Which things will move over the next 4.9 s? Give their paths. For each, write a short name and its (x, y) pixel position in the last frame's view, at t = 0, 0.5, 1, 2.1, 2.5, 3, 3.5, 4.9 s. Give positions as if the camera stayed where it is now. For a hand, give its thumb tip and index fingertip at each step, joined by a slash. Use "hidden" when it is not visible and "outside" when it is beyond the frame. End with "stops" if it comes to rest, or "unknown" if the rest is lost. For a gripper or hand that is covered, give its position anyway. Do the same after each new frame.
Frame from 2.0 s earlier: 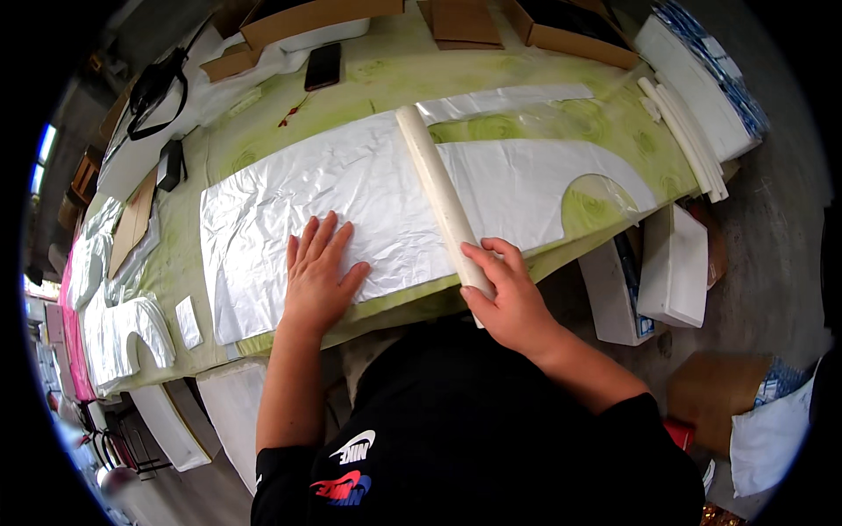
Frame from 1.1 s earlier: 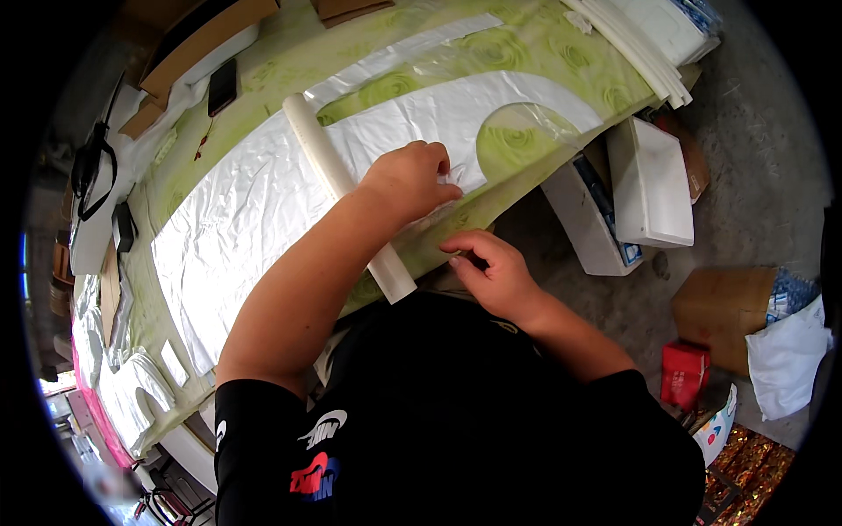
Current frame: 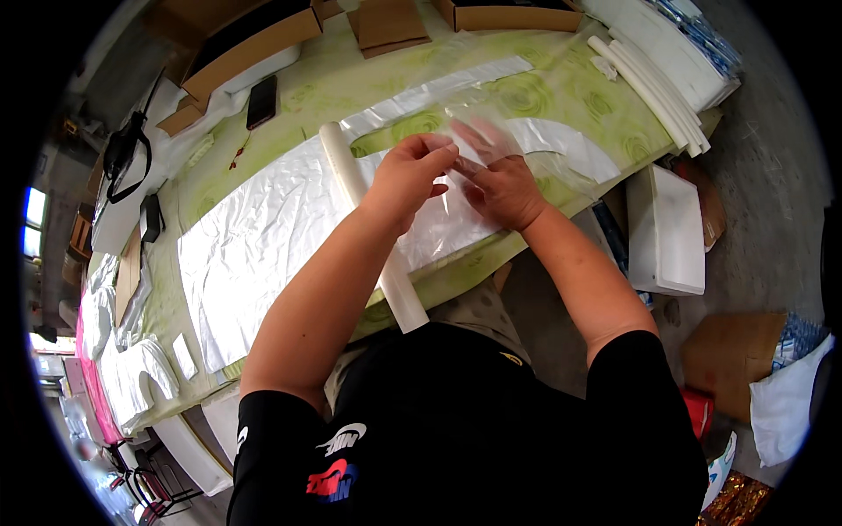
cream plastic tube: (360, 200) (360, 200) (360, 200) (309, 254) (285, 264) (284, 267) (283, 270) (223, 302)
thin white plastic apron: (329, 210) (326, 231) (321, 236) (320, 238) (313, 237) (312, 239) (312, 240) (263, 264)
left hand: (451, 143)/(445, 144) (248, 220)/(243, 208) (341, 240)/(325, 199) (353, 241)/(347, 219) (321, 267)/(307, 229) unknown
right hand: (470, 183)/(439, 153) (488, 152)/(483, 118) (490, 153)/(484, 130) (383, 221)/(371, 196) (332, 205)/(324, 177) (533, 84)/(567, 74) (389, 180)/(391, 143) (251, 357)/(250, 353)

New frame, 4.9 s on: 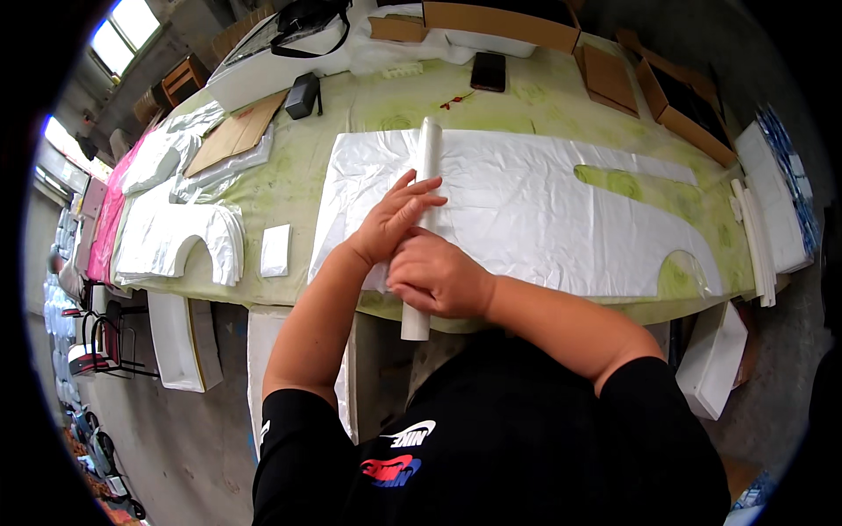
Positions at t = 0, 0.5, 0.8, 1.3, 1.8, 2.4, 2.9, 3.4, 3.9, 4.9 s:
cream plastic tube: (422, 224) (396, 224) (374, 224) (324, 219) (389, 226) (487, 231) (522, 259) (522, 260) (519, 258) (581, 344)
thin white plastic apron: (414, 210) (395, 207) (374, 210) (325, 205) (388, 212) (481, 221) (513, 246) (513, 249) (510, 245) (517, 247)
left hand: (420, 203)/(442, 204) (406, 236)/(403, 218) (398, 231)/(395, 189) (350, 223)/(308, 185) (382, 200)/(363, 174) (474, 182)/(449, 148) (466, 171)/(447, 160) (471, 168)/(458, 166) (455, 154)/(447, 159) (466, 165)/(462, 159)
right hand: (398, 295)/(397, 290) (395, 324)/(393, 318) (415, 350)/(412, 344) (428, 360)/(427, 355) (439, 313)/(430, 286) (506, 292)/(510, 243) (562, 338)/(561, 287) (563, 339)/(560, 289) (562, 338)/(559, 288) (621, 443)/(632, 408)

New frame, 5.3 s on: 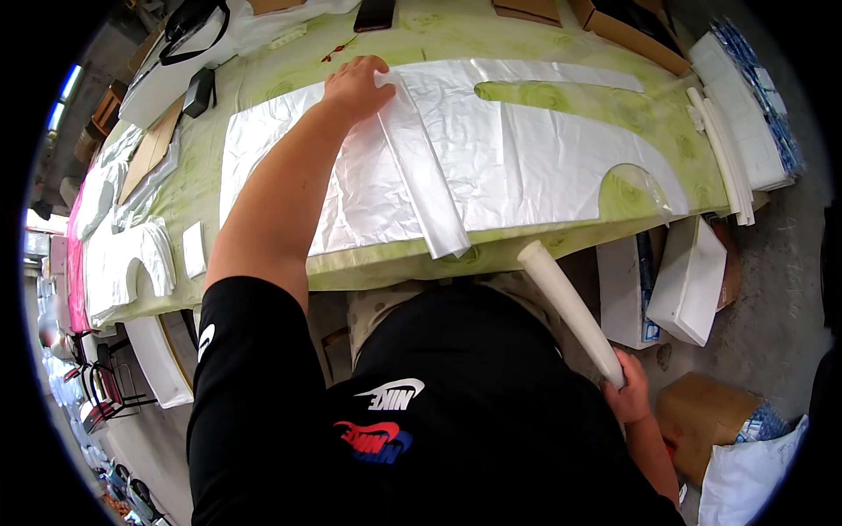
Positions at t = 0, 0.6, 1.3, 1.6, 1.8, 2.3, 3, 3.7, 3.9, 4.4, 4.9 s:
cream plastic tube: (575, 313) (451, 177) (495, 98) stops
thin white plastic apron: (421, 171) (415, 153) (429, 187) (432, 192) (431, 186) (429, 160) (427, 166) (431, 222) (429, 229) (428, 214) (413, 190)
left hand: (384, 79)/(379, 67) (428, 273)/(455, 216) (425, 285)/(465, 256) (431, 288)/(468, 267) (442, 272)/(453, 210) (422, 212)/(389, 144) (451, 224)/(433, 161) (411, 255)/(423, 215) (405, 250)/(422, 213) (402, 230)/(408, 215) (396, 212)/(391, 213)
right hand: (606, 383)/(614, 350) (547, 221)/(535, 177) (497, 242)/(462, 213) (474, 256)/(449, 222) (463, 244)/(451, 223) (447, 176)/(461, 187) (453, 192)/(463, 174) (483, 225)/(453, 208) (469, 233)/(433, 222) (454, 227)/(447, 209) (439, 203)/(452, 201)

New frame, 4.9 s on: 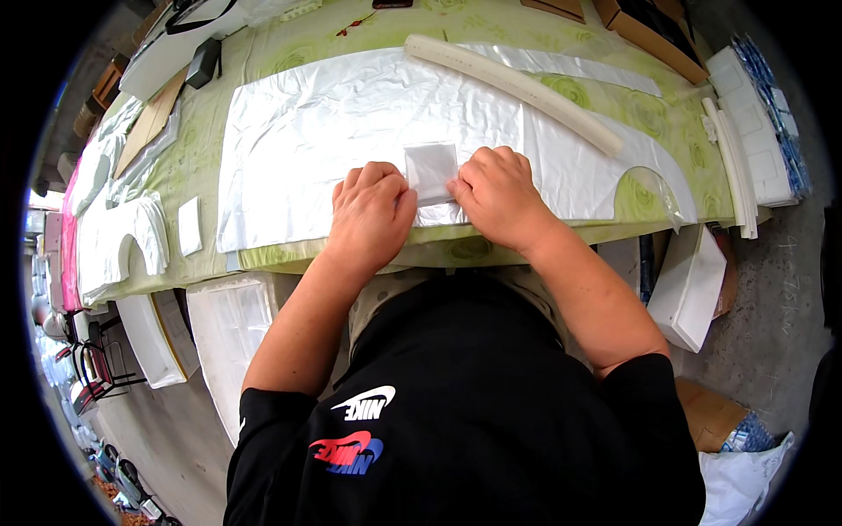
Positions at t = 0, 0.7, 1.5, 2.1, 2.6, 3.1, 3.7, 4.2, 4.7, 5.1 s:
cream plastic tube: (521, 87) (521, 87) (521, 87) (521, 87) (521, 87) (515, 85) (517, 160) (504, 156) (484, 166) (474, 157)
thin white plastic apron: (432, 174) (428, 173) (403, 273) (360, 254) (196, 218) (187, 226) stops
left hand: (407, 195)/(402, 196) (445, 208)/(433, 156) (405, 259)/(414, 247) (344, 246)/(330, 243) (180, 218)/(181, 206) (192, 216)/(190, 200) (272, 173)/(266, 134) (444, 148)/(441, 113) (563, 182)/(576, 152) (573, 194)/(566, 184)
right hand: (453, 189)/(466, 188) (448, 176)/(446, 143) (419, 255)/(418, 224) (426, 235)/(424, 222) (436, 237)/(430, 230) (576, 151)/(567, 121) (526, 275)/(536, 210) (521, 274)/(533, 220) (530, 268)/(550, 226) (563, 266)/(572, 245)

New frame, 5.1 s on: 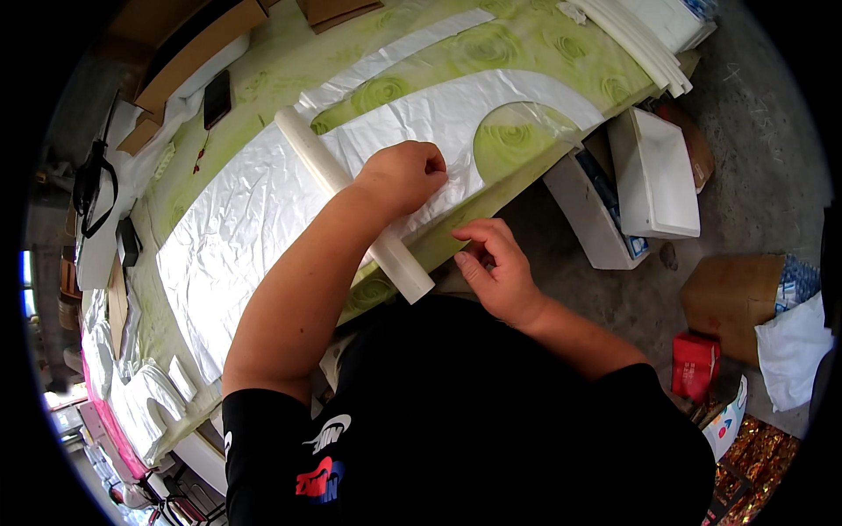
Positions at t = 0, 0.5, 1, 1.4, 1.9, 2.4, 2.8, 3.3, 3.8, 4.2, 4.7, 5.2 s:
cream plastic tube: (349, 197) (349, 197) (349, 197) (349, 197) (329, 218) (295, 248) (286, 256) (256, 281) (207, 324) (201, 322) (302, 246) (359, 233)
thin white plastic apron: (309, 208) (303, 210) (310, 219) (295, 238) (279, 239) (269, 244) (258, 248) (236, 271) (196, 305) (194, 304) (281, 238) (330, 221)
left hand: (442, 181)/(435, 173) (435, 165)/(426, 160) (235, 226)/(228, 217) (289, 238)/(262, 202) (299, 222)/(281, 181) (291, 259)/(279, 233) (235, 266)/(216, 258) (216, 285)/(223, 274) (207, 321)/(179, 306) (202, 330)/(169, 307) (274, 224)/(243, 201) (261, 184)/(254, 175)
right hand: (460, 260)/(456, 237) (460, 113)/(459, 83) (454, 157)/(456, 116) (443, 185)/(433, 153) (358, 304)/(338, 292) (323, 200)/(310, 167) (268, 281)/(239, 249) (285, 348)/(265, 339) (295, 394)/(282, 394) (292, 379)/(271, 377) (323, 316)/(296, 267) (416, 302)/(374, 261)

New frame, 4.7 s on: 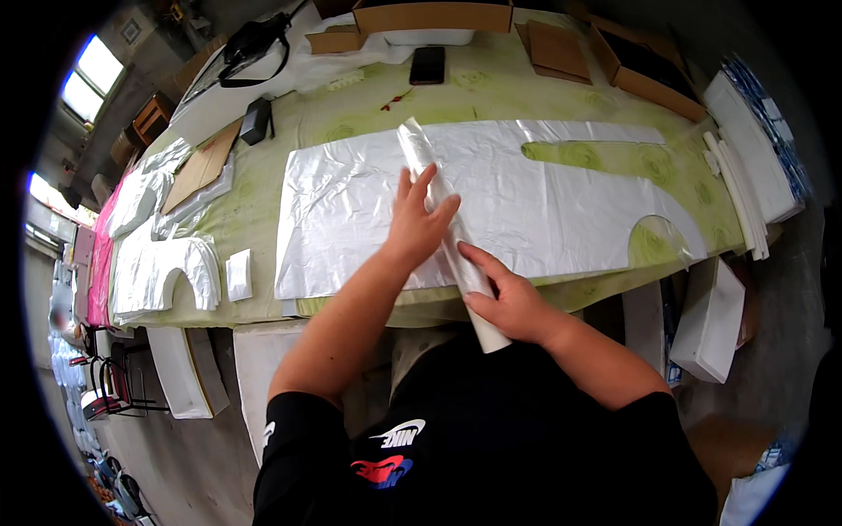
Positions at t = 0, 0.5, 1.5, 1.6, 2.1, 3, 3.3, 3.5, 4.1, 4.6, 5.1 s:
cream plastic tube: (453, 234) (505, 253) (568, 329) (607, 374) (514, 241) (574, 165) stops
thin white plastic apron: (445, 217) (493, 229) (497, 227) (501, 228) (494, 243) (508, 223) (498, 213) (496, 213) (502, 211) (492, 227) (505, 250)
left hand: (445, 202)/(422, 164) (445, 162)/(430, 150) (436, 157)/(430, 146) (446, 151)/(432, 129) (498, 310)/(528, 281) (492, 276)/(487, 212) (482, 256)/(468, 197) (486, 253)/(471, 195) (512, 271)/(505, 205) (456, 244)/(452, 204) (474, 222)/(485, 205)
right hand: (467, 301)/(459, 248) (545, 328)/(527, 280) (627, 432)/(627, 404) (633, 434)/(635, 407) (596, 280)/(591, 240) (514, 260)/(516, 254) (516, 235)/(519, 233) (517, 229)/(521, 228) (514, 244)/(519, 226) (522, 260)/(520, 221) (521, 274)/(515, 263)

